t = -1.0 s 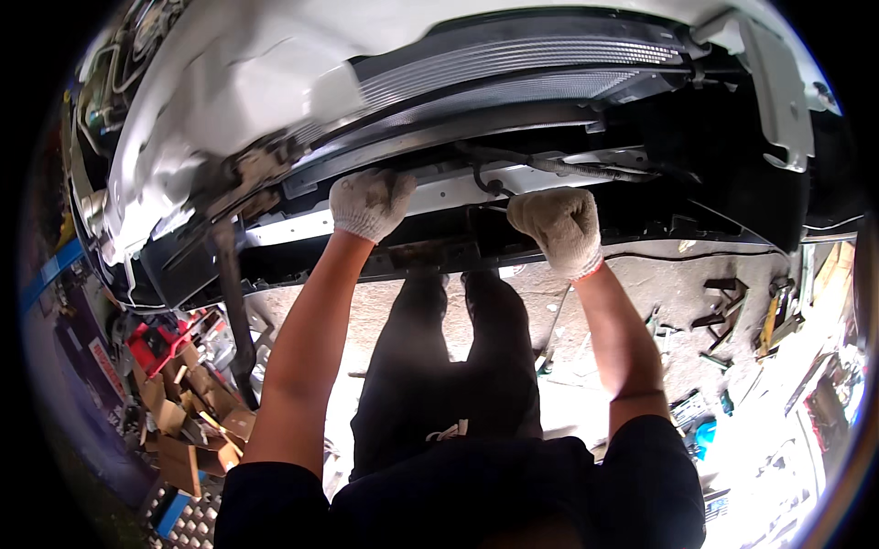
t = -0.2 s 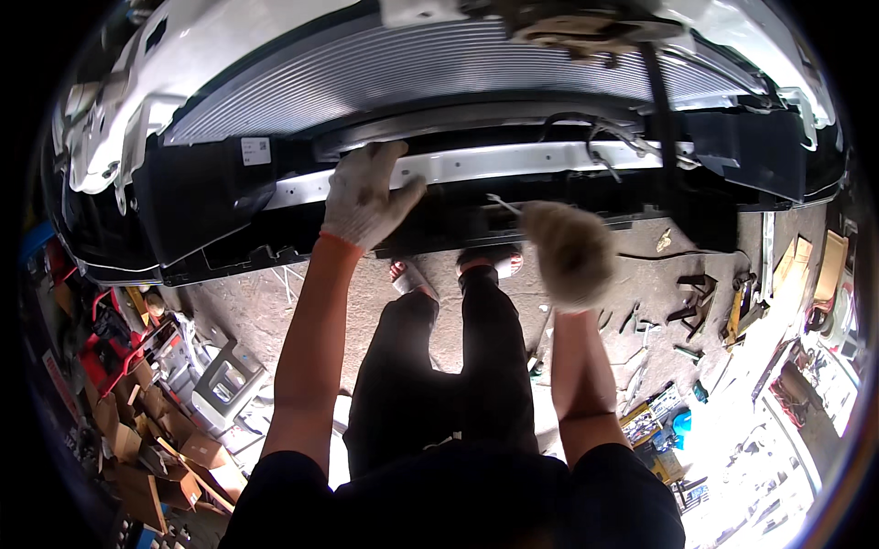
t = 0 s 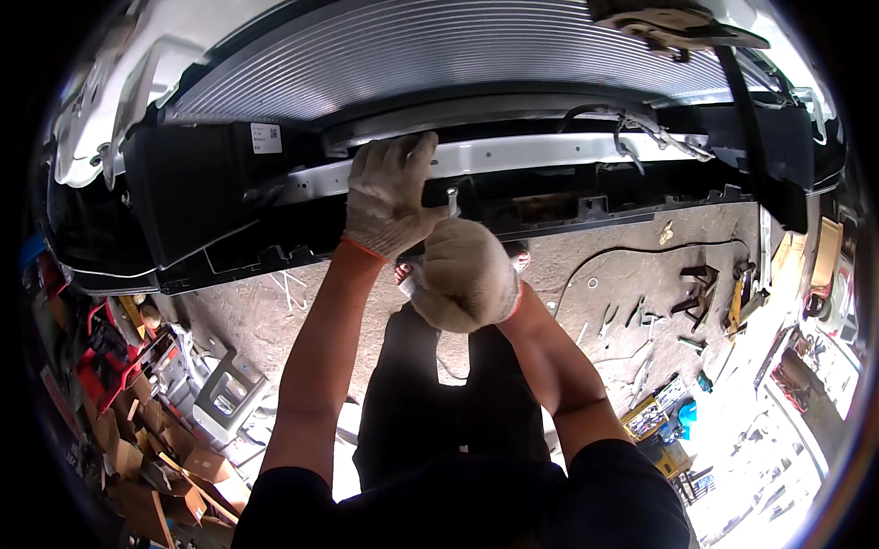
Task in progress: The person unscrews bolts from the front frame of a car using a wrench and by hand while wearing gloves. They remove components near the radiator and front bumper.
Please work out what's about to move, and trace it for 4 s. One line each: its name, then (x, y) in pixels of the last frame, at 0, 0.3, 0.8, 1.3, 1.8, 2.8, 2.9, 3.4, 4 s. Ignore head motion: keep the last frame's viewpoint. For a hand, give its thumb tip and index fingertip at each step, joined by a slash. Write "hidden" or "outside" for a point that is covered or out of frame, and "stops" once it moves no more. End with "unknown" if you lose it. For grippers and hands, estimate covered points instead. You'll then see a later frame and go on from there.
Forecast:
metal wrench: (453, 210) (441, 205) (450, 200) (449, 201) (448, 200) (443, 198) (438, 200) (445, 201) hidden
left hand: (457, 195)/(432, 137) (454, 187)/(435, 134) (459, 195)/(434, 139) (451, 191)/(432, 141) (418, 165)/(410, 152) (438, 192)/(421, 155) (425, 188)/(415, 153) (421, 179)/(410, 153) (433, 192)/(416, 152)
right hand: (425, 292)/(454, 290) (375, 268)/(398, 270) (346, 246)/(368, 250) (350, 237)/(377, 249) (362, 217)/(385, 240) (339, 213)/(362, 237) (326, 200)/(350, 226) (336, 190)/(356, 199) (530, 155)/(509, 199)

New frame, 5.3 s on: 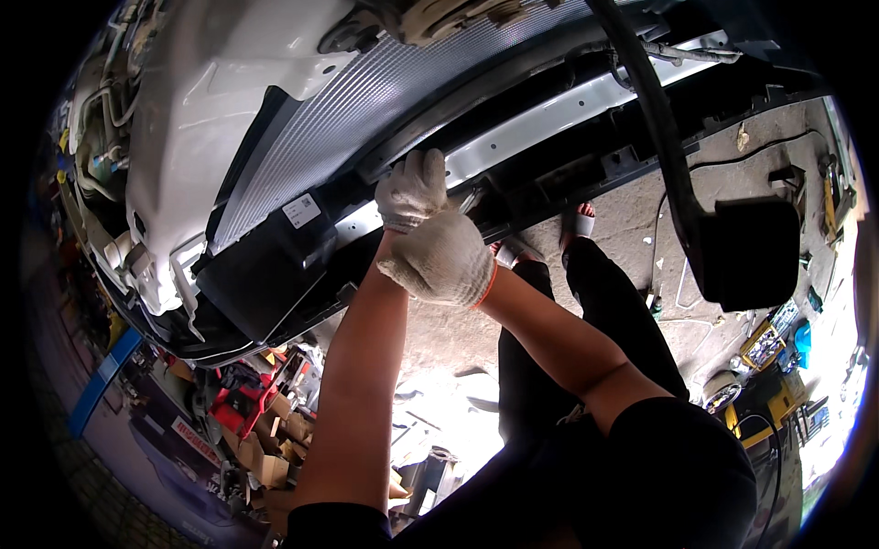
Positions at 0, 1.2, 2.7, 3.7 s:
metal wrench: (466, 205) (455, 209) (499, 173) (527, 164)
left hand: (441, 168)/(430, 166) (466, 189)/(431, 158) (478, 181)/(436, 150) (539, 283)/(525, 283)
right hand: (379, 266)/(409, 263) (372, 277)/(391, 261) (520, 148)/(507, 134) (594, 238)/(581, 248)

